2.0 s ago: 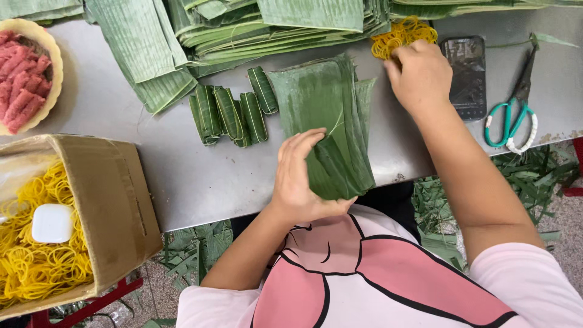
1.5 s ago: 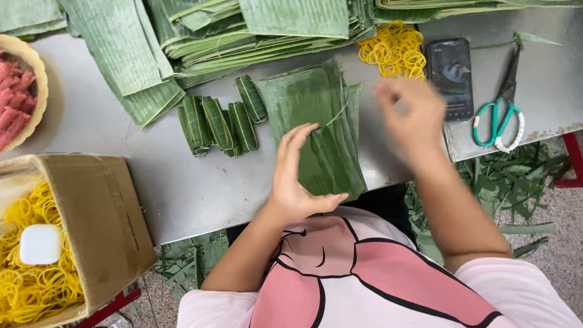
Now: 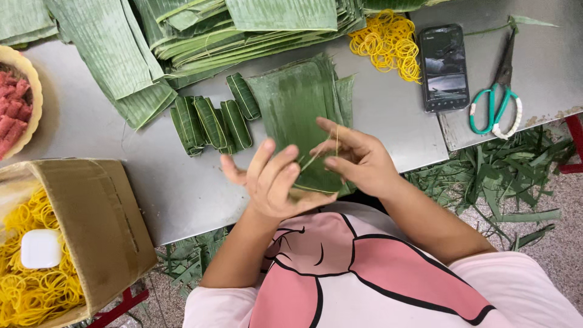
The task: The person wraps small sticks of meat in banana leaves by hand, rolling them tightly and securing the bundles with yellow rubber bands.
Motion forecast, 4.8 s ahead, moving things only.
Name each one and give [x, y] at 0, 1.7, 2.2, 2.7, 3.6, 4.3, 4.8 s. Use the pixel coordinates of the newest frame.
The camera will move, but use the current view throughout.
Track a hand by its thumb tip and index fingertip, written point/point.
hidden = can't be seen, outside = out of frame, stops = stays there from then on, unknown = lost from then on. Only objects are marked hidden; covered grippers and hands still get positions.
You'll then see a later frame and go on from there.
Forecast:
rolled banana leaf bundle: [310, 177] [198, 118] stops
large pale banana leaf sheet: [282, 14] hidden [204, 72] [354, 29] [292, 9] stops
dark green banana leaf strip: hidden hidden hidden [67, 217] [308, 181] [362, 124] [302, 124]
pale green banana leaf strip: hidden hidden hidden hidden hidden [247, 152] [292, 75]
left hand: [340, 196]/[295, 158] [227, 133]/[213, 114] [213, 113]/[207, 89] outside [286, 141]/[306, 138] [249, 157]/[237, 139] [40, 204]/outside

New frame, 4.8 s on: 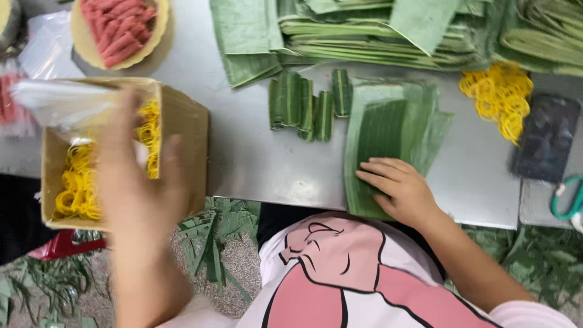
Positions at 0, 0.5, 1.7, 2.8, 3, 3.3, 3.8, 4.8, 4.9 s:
dark green banana leaf strip: [381, 141] [401, 154] [392, 136] [389, 133] [388, 131] [400, 140] [400, 140] [394, 141] [402, 135]
pale green banana leaf strip: [383, 93] [383, 93] [383, 93] [383, 93] [383, 93] [383, 93] [383, 93] [393, 98] [412, 92]
bunch of plastic-wrapped meat sticks: [11, 98] [11, 98] outside [244, 112] [242, 103] [250, 105] stops
single plastic-wrapped meat stick: hidden hidden hidden hidden [243, 136] [363, 173] [388, 172] hidden hidden
left hand: [161, 135]/[128, 97] [34, 91]/outside [59, 145]/[79, 139] [257, 157]/[244, 149] [247, 150]/[232, 136] [358, 173]/[359, 159] [364, 168]/[356, 174] [382, 174]/[386, 158] [380, 170]/[388, 153]
right hand: [377, 194]/[361, 173] [392, 205]/[378, 181] [387, 192]/[373, 167] [383, 190]/[368, 166] [382, 186]/[366, 164] [392, 190]/[387, 159] [414, 175]/[415, 184] [407, 173]/[402, 160] [409, 181]/[397, 164]

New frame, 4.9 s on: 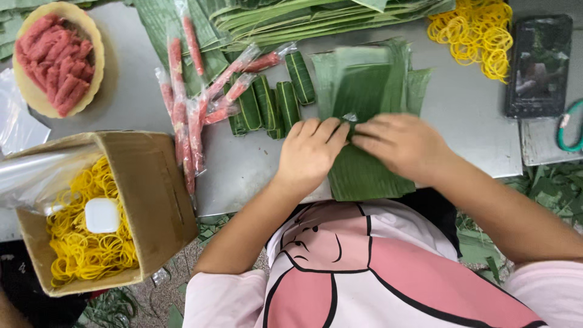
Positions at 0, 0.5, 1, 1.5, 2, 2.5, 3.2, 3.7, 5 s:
dark green banana leaf strip: [359, 105] [350, 109] [358, 116] [358, 116] [358, 116] [358, 116] [358, 118] [360, 118] [363, 142]
pale green banana leaf strip: [361, 57] [333, 64] [346, 71] [346, 71] [346, 71] [346, 71] [346, 71] [348, 72] [350, 121]
single plastic-wrapped meat stick: hidden hidden [369, 152] [367, 157] [368, 158] [372, 155] [361, 161] hidden hidden
left hand: [342, 148]/[344, 129] [345, 157]/[344, 142] [349, 165]/[349, 156] [346, 174]/[352, 166] [350, 179]/[354, 169] [350, 179]/[355, 172] [356, 170]/[357, 160] [358, 165]/[360, 149] [356, 168]/[359, 157]
right hand: [374, 151]/[358, 137] [374, 153]/[379, 120] [384, 166]/[379, 128] [383, 152]/[407, 160] [383, 156]/[411, 159] [383, 138]/[398, 150] [367, 160]/[378, 155] [373, 167]/[370, 149] [378, 171]/[374, 152]

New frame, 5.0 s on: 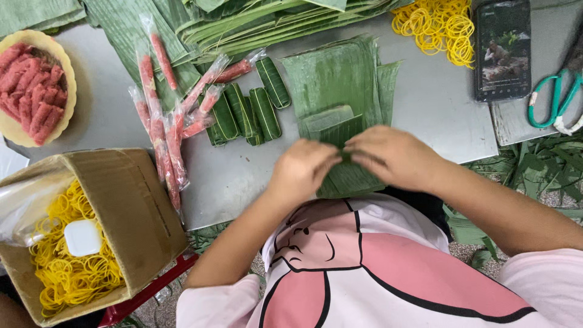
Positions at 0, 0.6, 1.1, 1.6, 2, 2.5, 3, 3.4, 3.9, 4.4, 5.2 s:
bunch of plastic-wrapped meat sticks: [170, 124] [166, 118] [162, 136] [153, 115] [156, 109] [160, 145] [172, 146] stops
banana leaf wrapper for a bundle: [335, 114] [335, 114] [335, 114] [335, 114] [335, 114] [335, 114] [335, 114] [335, 124] [333, 116] [333, 89] [354, 137]
left hand: [334, 164]/[336, 153] [194, 131]/[188, 94] [122, 138]/[88, 121] [234, 71]/[210, 57] [248, 74]/[229, 62] [126, 125]/[103, 118] [335, 168]/[339, 149] [332, 142]/[329, 129] [326, 122]/[327, 111] [324, 107]/[321, 73] [359, 143]/[353, 119]
right hand: [355, 165]/[350, 147] [351, 165]/[345, 141] [351, 165]/[346, 141] [351, 166]/[345, 143] [351, 167]/[347, 144] [348, 167]/[344, 143] [351, 168]/[347, 147] [345, 144]/[346, 129] [344, 128]/[341, 112] [342, 106]/[338, 78] [367, 160]/[367, 123]

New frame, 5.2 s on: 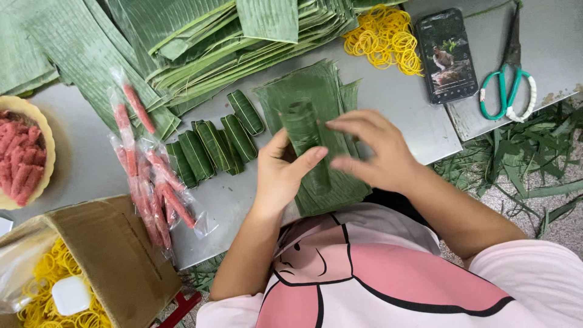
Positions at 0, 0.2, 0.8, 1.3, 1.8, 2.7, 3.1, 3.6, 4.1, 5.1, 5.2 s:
banana leaf wrapper for a bundle: [308, 148] [318, 150] [343, 163] [349, 186] [328, 170] [333, 173] [319, 158] [292, 151] [274, 152] [317, 200] [294, 197]
yellow rubber band: hidden hidden hidden hidden hidden hidden [335, 146] [307, 171] [319, 175] [341, 188] [295, 194]
left hand: [323, 152]/[314, 130] [327, 159]/[306, 124] [345, 205]/[321, 125] [329, 195]/[354, 149] [343, 204]/[321, 137] [348, 203]/[312, 136] [329, 195]/[307, 124] [316, 182]/[274, 118] [302, 174]/[253, 128] [321, 247]/[318, 159] [306, 235]/[288, 153]
right hand: [331, 167]/[325, 132] [336, 188]/[316, 161] [350, 198]/[336, 149] [337, 195]/[332, 180] [349, 158]/[339, 137] [398, 66]/[400, 62] [346, 145]/[348, 140] [331, 187]/[329, 184] [365, 198]/[338, 199] [342, 159]/[324, 165] [317, 135]/[307, 150]

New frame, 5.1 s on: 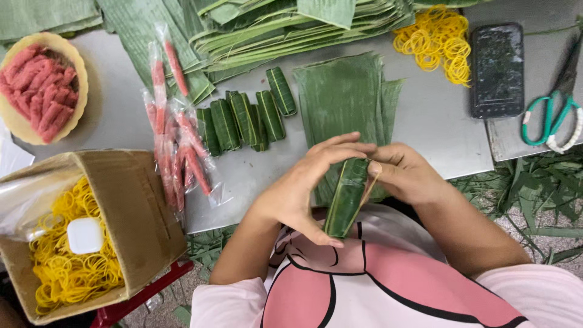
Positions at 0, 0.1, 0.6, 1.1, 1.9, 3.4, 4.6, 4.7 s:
large pale banana leaf sheet: [326, 11] [326, 11] [326, 11] [269, 43] [175, 97] hidden hidden hidden
bunch of plastic-wrapped meat sticks: [176, 146] [176, 146] [176, 146] [176, 146] [176, 146] [176, 146] [177, 131] [176, 132]
banana leaf wrapper for a bundle: [346, 197] [326, 189] [204, 126] [208, 124] stops
yellow rubber band: [369, 190] [324, 186] hidden hidden hidden hidden hidden hidden
dark green banana leaf strip: hidden hidden hidden hidden hidden [334, 193] [345, 123] [346, 125]
left hand: [341, 244]/[356, 156] [326, 230]/[325, 145] [209, 160]/[203, 135] [285, 101]/[320, 94] [197, 90]/[212, 69] [329, 144]/[339, 138] [197, 158]/[169, 148] [200, 163]/[177, 153]
right hand: [373, 161]/[351, 164] [352, 132]/[337, 146] [352, 1]/[345, 24] [356, 21]/[354, 18] [433, 155]/[413, 154] [358, 201]/[340, 151] [348, 180]/[336, 160] [346, 184]/[336, 158]

